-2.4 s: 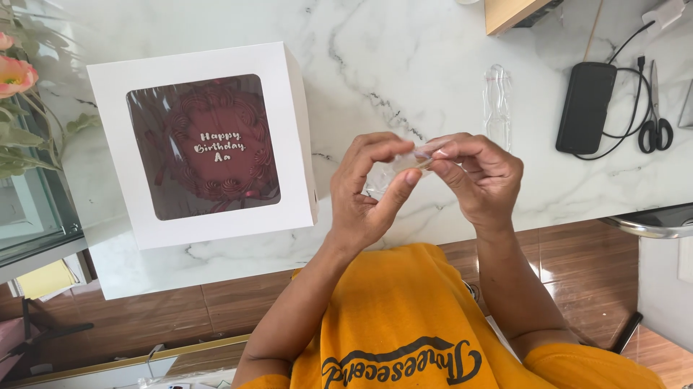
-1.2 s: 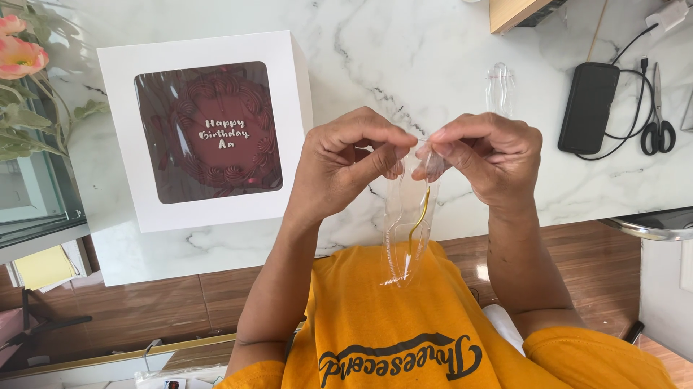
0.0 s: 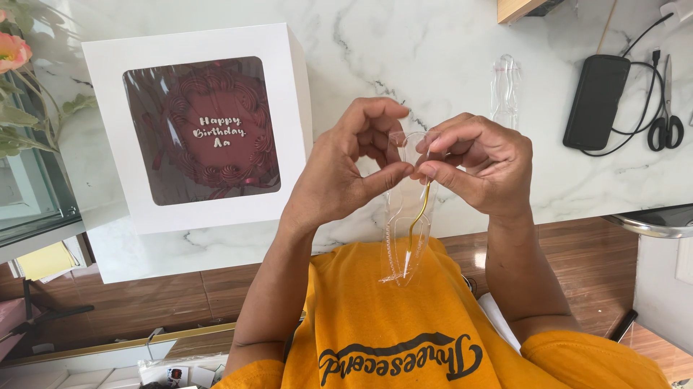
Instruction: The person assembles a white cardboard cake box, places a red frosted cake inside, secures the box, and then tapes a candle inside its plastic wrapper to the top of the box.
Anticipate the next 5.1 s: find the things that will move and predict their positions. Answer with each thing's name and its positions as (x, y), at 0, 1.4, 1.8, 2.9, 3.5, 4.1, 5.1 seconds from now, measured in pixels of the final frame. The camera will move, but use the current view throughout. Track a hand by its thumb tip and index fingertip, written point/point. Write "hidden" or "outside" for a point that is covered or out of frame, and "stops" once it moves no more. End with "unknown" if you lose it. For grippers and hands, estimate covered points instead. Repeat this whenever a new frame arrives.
plastic-wrapped gold candle and cake knife: (409, 211) (218, 105) (203, 104) (222, 95) stops
piece of clear tape: hidden hidden hidden hidden hidden (567, 19) (428, 138)
left hand: (410, 166)/(408, 125) (245, 60)/(230, 16) (260, 81)/(245, 43) (136, 186)/(127, 183) (144, 175)/(136, 169) (156, 170)/(143, 162) (405, 141)/(423, 124)
right hand: (431, 163)/(439, 147) (491, 152)/(481, 141) (588, 39)/(582, 33) outside outside (566, 19)/(566, 17) (436, 148)/(438, 147)

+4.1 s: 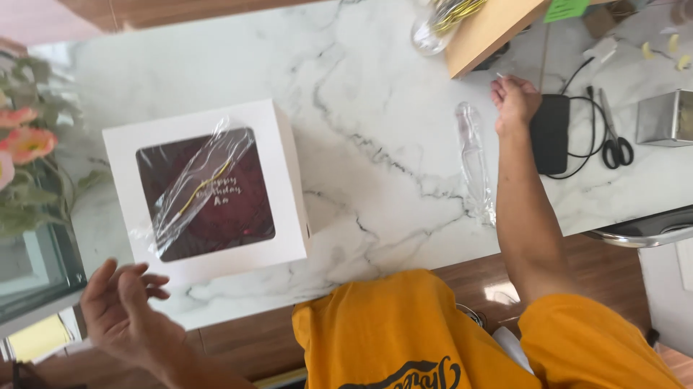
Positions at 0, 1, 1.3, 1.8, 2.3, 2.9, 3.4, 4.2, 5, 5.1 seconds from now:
piece of clear tape: (501, 77) (373, 218) (365, 210) (351, 197) (336, 183) (310, 220) (278, 174) (242, 121) stops
left hand: (128, 276)/(116, 270) (348, 231)/(359, 217) (365, 250)/(379, 241) (382, 259)/(381, 241) (333, 217)/(326, 213) (278, 228)/(276, 229) (254, 199)/(253, 186) (243, 184)/(208, 156) (245, 184)/(214, 158) (245, 183)/(214, 158)
right hand: (500, 77)/(500, 75) (379, 230)/(380, 229) (410, 234)/(404, 239) (411, 229)/(389, 231) (371, 194)/(344, 185) (343, 202)/(329, 200) (290, 173)/(297, 177) (238, 118)/(246, 123) (235, 126)/(256, 127) (235, 127)/(258, 127)

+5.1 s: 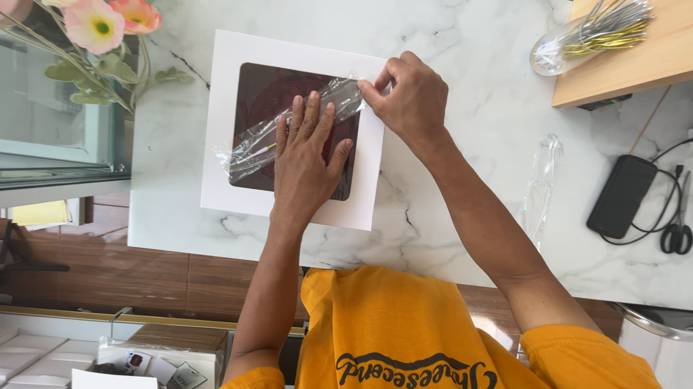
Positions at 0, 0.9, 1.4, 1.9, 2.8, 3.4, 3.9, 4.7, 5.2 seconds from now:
piece of clear tape: hidden hidden hidden hidden hidden hidden (610, 131) (459, 171) (294, 192)
black tape dispenser: (603, 103) (603, 103) (603, 103) (603, 103) (598, 101) (596, 111) (588, 108) stops
left hand: (350, 142)/(331, 105) (349, 140)/(331, 105) (350, 140)/(331, 102) (350, 131)/(343, 94) (356, 128)/(339, 96) (360, 135)/(348, 101) (356, 139)/(348, 105) (463, 187)/(455, 165) (294, 190)/(286, 196)
right hand: (362, 84)/(385, 94) (373, 63)/(390, 55) (376, 81)/(396, 49) (634, 117)/(639, 106) (634, 81)/(633, 84) (614, 122)/(616, 119) (605, 130)/(605, 134) (475, 177)/(468, 168) (317, 181)/(303, 156)

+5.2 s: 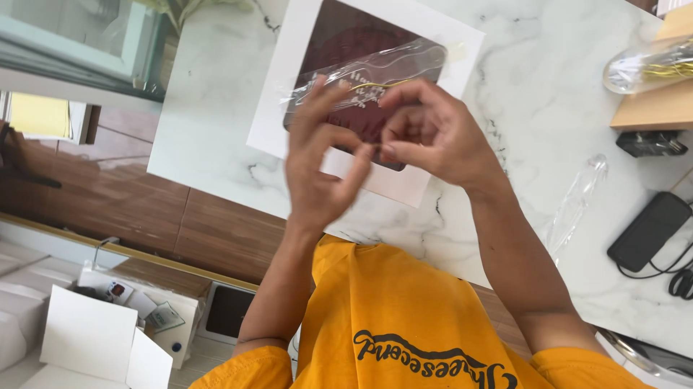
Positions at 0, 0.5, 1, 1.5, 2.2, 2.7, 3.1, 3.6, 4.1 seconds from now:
white windowed cake box with red cake: (366, 84) (366, 84) (366, 84) (366, 84) (366, 84) (366, 84) (366, 84) (350, 89) (346, 87)
piece of clear tape: (376, 149) (260, 132) (274, 137) (269, 137) (274, 139) (273, 142) (267, 134) stops
left hand: (365, 148)/(356, 152) (241, 133)/(239, 136) (263, 136)/(260, 141) (258, 137)/(256, 143) (270, 137)/(264, 150) (274, 144)/(241, 127) (262, 138)/(247, 119) (218, 119)/(244, 101) (231, 104)/(251, 92)
right hand: (389, 145)/(384, 116) (304, 134)/(283, 112) (289, 133)/(297, 132) (278, 134)/(292, 137) (285, 136)/(304, 137) (305, 129)/(324, 125) (452, 127)/(460, 128) (438, 169)/(437, 151) (431, 174)/(433, 148)

